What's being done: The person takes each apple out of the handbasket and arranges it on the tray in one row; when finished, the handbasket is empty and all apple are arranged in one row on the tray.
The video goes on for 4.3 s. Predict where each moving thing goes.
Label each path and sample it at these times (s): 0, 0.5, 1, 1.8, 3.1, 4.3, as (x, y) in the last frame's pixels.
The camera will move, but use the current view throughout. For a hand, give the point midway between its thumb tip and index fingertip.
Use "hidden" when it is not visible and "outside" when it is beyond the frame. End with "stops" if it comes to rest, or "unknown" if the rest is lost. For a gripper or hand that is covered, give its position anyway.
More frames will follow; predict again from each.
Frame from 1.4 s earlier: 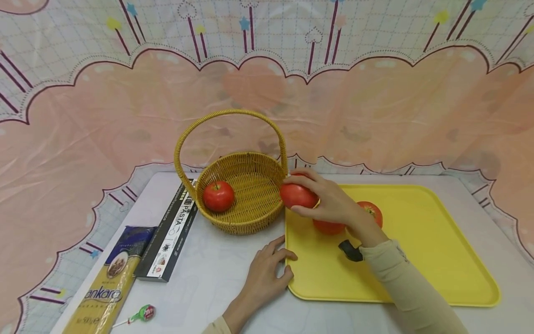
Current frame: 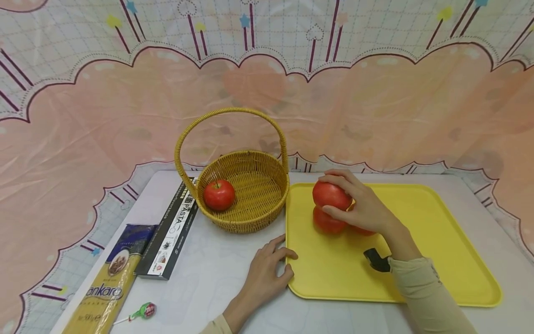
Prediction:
red apple: (332, 195) (346, 195) (357, 196) (377, 194) (397, 200) (398, 212)
right hand: (316, 196) (330, 195) (341, 197) (360, 192) (379, 197) (378, 211)

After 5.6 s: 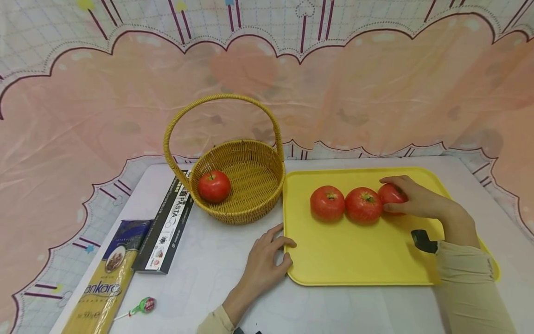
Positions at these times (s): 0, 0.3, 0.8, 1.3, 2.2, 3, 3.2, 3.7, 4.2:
left hand: (285, 251) (286, 250) (280, 236) stops
right hand: (375, 194) (375, 194) (369, 181) (351, 180) (313, 184) (283, 188) (275, 188) (257, 190) (237, 192)

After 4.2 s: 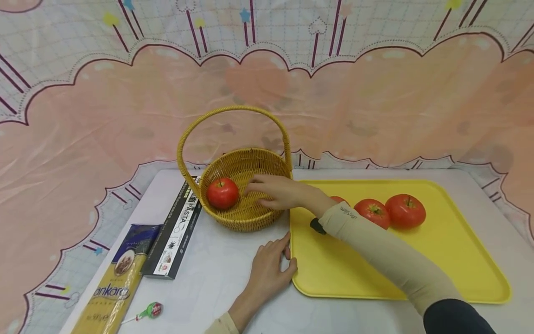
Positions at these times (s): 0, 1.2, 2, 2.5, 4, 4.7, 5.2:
red apple: (222, 194) (222, 194) (222, 194) (223, 195) (228, 187) (240, 183) (248, 182)
right hand: (245, 199) (216, 191) (210, 190) (208, 198) (215, 189) (227, 184) (234, 182)

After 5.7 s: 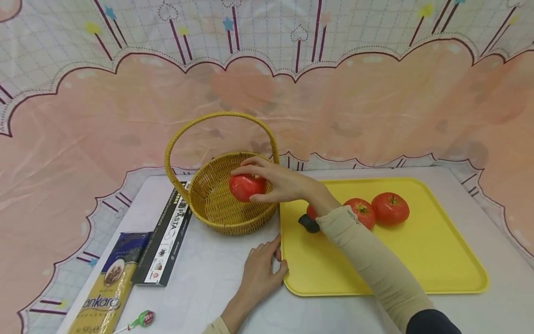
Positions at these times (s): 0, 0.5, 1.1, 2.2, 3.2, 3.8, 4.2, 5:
red apple: (248, 186) (259, 187) (272, 190) (304, 197) (327, 195) (343, 189) (353, 184) (370, 181)
right hand: (236, 187) (248, 189) (263, 193) (295, 199) (318, 193) (332, 188) (343, 183) (359, 177)

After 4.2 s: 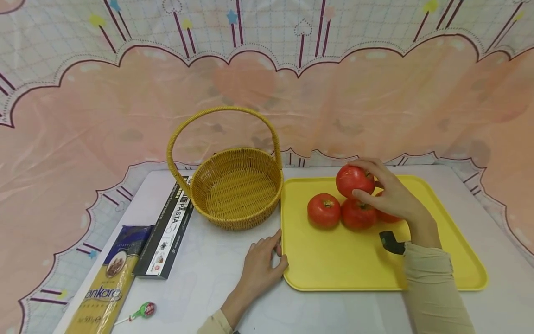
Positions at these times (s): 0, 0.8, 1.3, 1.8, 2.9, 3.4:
red apple: (355, 181) (372, 178) (386, 176) (397, 177) (413, 180) (421, 185)
right hand: (345, 180) (361, 174) (372, 172) (385, 171) (405, 171) (410, 178)

